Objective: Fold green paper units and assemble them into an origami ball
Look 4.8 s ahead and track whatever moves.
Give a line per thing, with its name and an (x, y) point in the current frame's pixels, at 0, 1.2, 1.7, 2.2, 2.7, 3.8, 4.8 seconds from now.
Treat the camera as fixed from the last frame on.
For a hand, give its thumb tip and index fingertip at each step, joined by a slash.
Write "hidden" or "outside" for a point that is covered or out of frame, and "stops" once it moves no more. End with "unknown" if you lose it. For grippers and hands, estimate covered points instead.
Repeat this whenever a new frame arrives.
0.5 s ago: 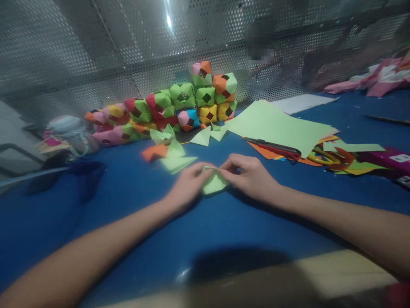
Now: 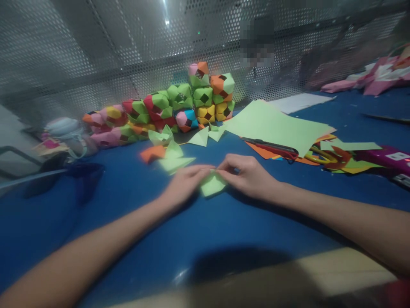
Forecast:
small folded green paper unit: (213, 183) (210, 172) (213, 177) (213, 183) (213, 183) (211, 183) (217, 166)
left hand: (211, 171)/(216, 171) (204, 168)/(204, 169) (212, 176)/(206, 174) (217, 177)/(210, 186) (212, 170)/(216, 176) (209, 177)/(212, 176) (208, 174)/(209, 166)
right hand: (218, 171)/(221, 178) (217, 171)/(220, 177) (220, 172)/(222, 177) (215, 171)/(214, 177) (215, 171)/(217, 176) (216, 174)/(219, 180) (224, 161)/(225, 166)

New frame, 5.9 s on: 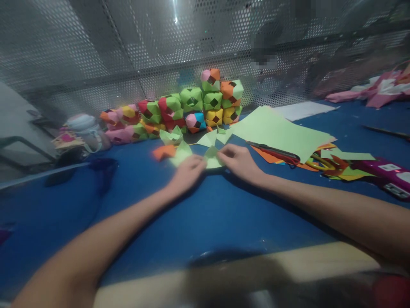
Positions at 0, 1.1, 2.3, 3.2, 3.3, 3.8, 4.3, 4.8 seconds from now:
small folded green paper unit: (213, 158) (223, 148) (232, 143) stops
creased green paper square: (181, 161) (190, 159) (207, 162) (205, 152) (203, 149) (204, 147) (203, 148) (201, 146)
left hand: (207, 163)/(207, 173) (193, 160)/(193, 162) (194, 155)/(193, 150) unknown
right hand: (218, 154)/(219, 159) (226, 144)/(223, 146) (220, 150)/(219, 154) (220, 151)/(221, 154) (220, 149)/(224, 153) (221, 147)/(227, 150) stops

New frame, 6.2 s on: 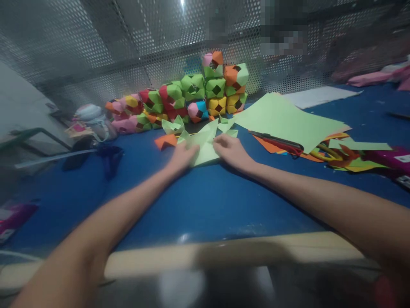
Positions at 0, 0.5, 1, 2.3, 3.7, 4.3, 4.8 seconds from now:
creased green paper square: (202, 144) (201, 146) (205, 154) (215, 160) (211, 167) stops
left hand: (199, 147)/(199, 142) (199, 148)/(199, 143) (196, 153)/(194, 151) (204, 159)/(206, 157) (195, 162)/(199, 159) (196, 163)/(198, 162) (194, 164)/(196, 163)
right hand: (215, 146)/(213, 147) (215, 144)/(213, 146) (215, 149)/(216, 151) (219, 155)/(218, 153) (222, 159)/(217, 162) (222, 160)/(216, 162) (219, 167)/(216, 166)

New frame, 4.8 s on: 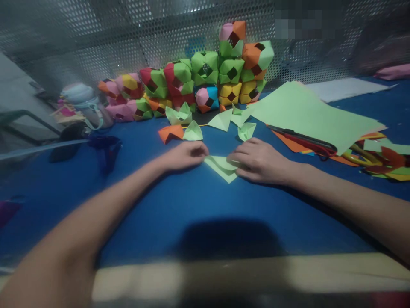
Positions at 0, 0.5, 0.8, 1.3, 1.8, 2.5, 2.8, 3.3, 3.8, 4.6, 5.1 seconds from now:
left hand: (204, 159)/(207, 158) (203, 159)/(207, 158) (202, 159)/(206, 159) (201, 158)/(205, 160) (202, 158)/(206, 160) (198, 154)/(203, 156) (217, 154)/(216, 159) (199, 152)/(202, 151) (196, 156)/(201, 158) (225, 174)/(217, 173) (229, 177)/(225, 175)
right hand: (234, 164)/(230, 162) (235, 166)/(228, 167) (237, 169)/(228, 170) (238, 172)/(230, 173) (238, 173)/(229, 174) (239, 179)/(233, 175) (239, 179)/(234, 176) (240, 179)/(234, 177) (239, 180)/(231, 177) (239, 181)/(231, 176) (242, 180)/(227, 174)

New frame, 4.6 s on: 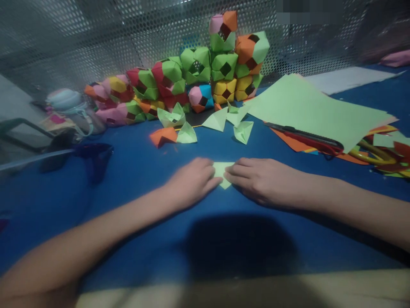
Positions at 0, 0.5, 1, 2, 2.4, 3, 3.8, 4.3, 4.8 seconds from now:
creased green paper square: (222, 173) (225, 174) (229, 171) (223, 172) (227, 155) (233, 138) (225, 190) (212, 165) (210, 166)
left hand: (221, 180)/(213, 178) (226, 184)/(222, 180) (225, 182)/(220, 180) (212, 170)/(213, 165) (218, 162)/(213, 162) (221, 159)/(218, 157) (218, 178)/(219, 181) (209, 155)/(208, 159) (215, 163)/(218, 166)
right hand: (237, 187)/(228, 182) (240, 186)/(223, 180) (260, 157)/(249, 158) (244, 156)/(235, 154) (232, 158)/(240, 167) (241, 141)/(249, 146) (222, 171)/(236, 172) (223, 164)/(229, 165) (223, 163)/(228, 167)

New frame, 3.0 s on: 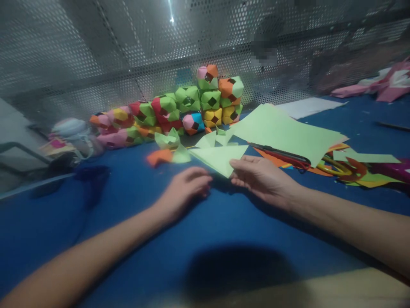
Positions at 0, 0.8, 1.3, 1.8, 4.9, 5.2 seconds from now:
creased green paper square: (221, 158) (216, 205) (204, 183) (203, 184) (198, 189) (198, 189)
scissors with yellow and red handles: (336, 168) (336, 168) (336, 168) (336, 168) (336, 157) (289, 195)
left hand: (211, 177)/(210, 175) (210, 194)/(211, 197) (202, 174)/(201, 177) (207, 181)/(210, 183) (203, 184)/(203, 185) (204, 185)/(204, 187)
right hand: (228, 161)/(234, 165) (212, 188)/(225, 188) (213, 181)/(220, 182) (214, 180)/(219, 184) (337, 196)/(304, 168) (290, 220)/(277, 199)

